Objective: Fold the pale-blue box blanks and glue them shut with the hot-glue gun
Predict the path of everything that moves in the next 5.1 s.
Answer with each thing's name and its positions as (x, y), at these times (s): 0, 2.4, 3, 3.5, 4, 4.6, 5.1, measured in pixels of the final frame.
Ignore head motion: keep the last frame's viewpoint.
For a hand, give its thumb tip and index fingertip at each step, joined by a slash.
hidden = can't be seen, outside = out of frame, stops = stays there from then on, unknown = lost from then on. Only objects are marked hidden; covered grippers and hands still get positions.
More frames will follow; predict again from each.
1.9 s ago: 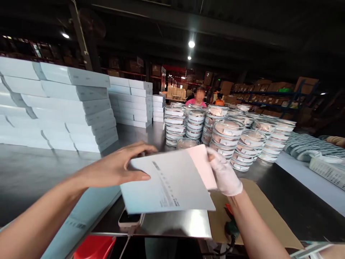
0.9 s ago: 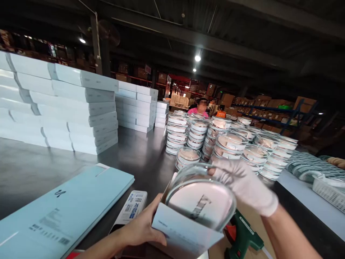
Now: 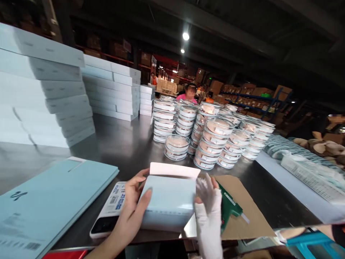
pale-blue cardboard box: (169, 200) (171, 200) (168, 204) (174, 183) (159, 166) (154, 162) (154, 162)
pale-blue cardboard box: (51, 205) (51, 205) (51, 205) (51, 205) (5, 226) (121, 215) (167, 237)
left hand: (148, 186)/(150, 181) (153, 209)/(165, 187) (157, 207)/(166, 202) (144, 175)/(143, 158) (44, 179)/outside (112, 193)/(100, 193) (162, 235)/(169, 172)
right hand: (203, 195)/(210, 179) (222, 199)/(226, 201) (181, 210)/(177, 198) (188, 192)/(185, 179) (160, 189)/(161, 170) (182, 193)/(187, 176) (203, 191)/(208, 197)

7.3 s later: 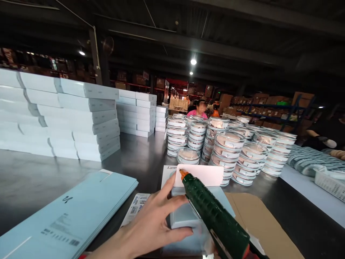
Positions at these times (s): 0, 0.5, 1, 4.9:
pale-blue cardboard box: (194, 209) (193, 212) (188, 234) (183, 190)
left hand: (187, 230)/(192, 200) (182, 222)/(186, 193) outside/(169, 223) (166, 185)/(167, 169)

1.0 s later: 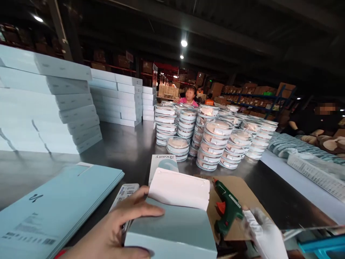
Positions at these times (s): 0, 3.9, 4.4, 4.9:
pale-blue cardboard box: (174, 219) (170, 181) (174, 203) (184, 206)
clear rounded product case: (178, 145) hidden hidden (195, 185)
left hand: (144, 252)/(156, 210) (152, 174)/(153, 158) (155, 208)/(167, 180) (159, 221)/(164, 181)

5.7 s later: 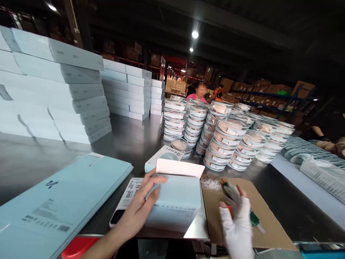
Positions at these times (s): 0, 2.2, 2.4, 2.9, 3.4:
pale-blue cardboard box: (174, 198) (177, 200) (176, 198) (176, 204) (186, 156)
left hand: (158, 187)/(163, 182) (162, 210)/(171, 189) (162, 209)/(168, 189) (162, 208)/(170, 198) (132, 162)/(127, 150)

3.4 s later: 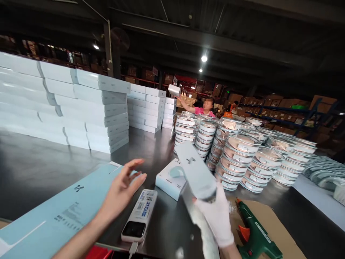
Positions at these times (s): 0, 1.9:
pale-blue cardboard box: (195, 171) (186, 173)
pale-blue cardboard box: (67, 209) (164, 226)
left hand: (147, 174)/(143, 162) (158, 208)/(140, 207)
right hand: (189, 189)/(200, 172) (200, 228)/(209, 207)

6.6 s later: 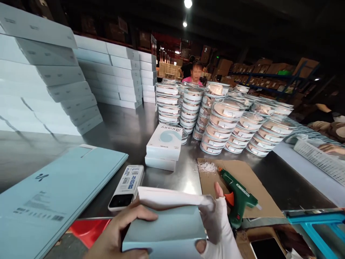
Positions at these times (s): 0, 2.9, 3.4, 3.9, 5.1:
pale-blue cardboard box: (166, 227) (185, 185) (176, 183) (172, 176) (173, 176)
clear rounded product case: (184, 136) hidden (176, 172) hidden hidden

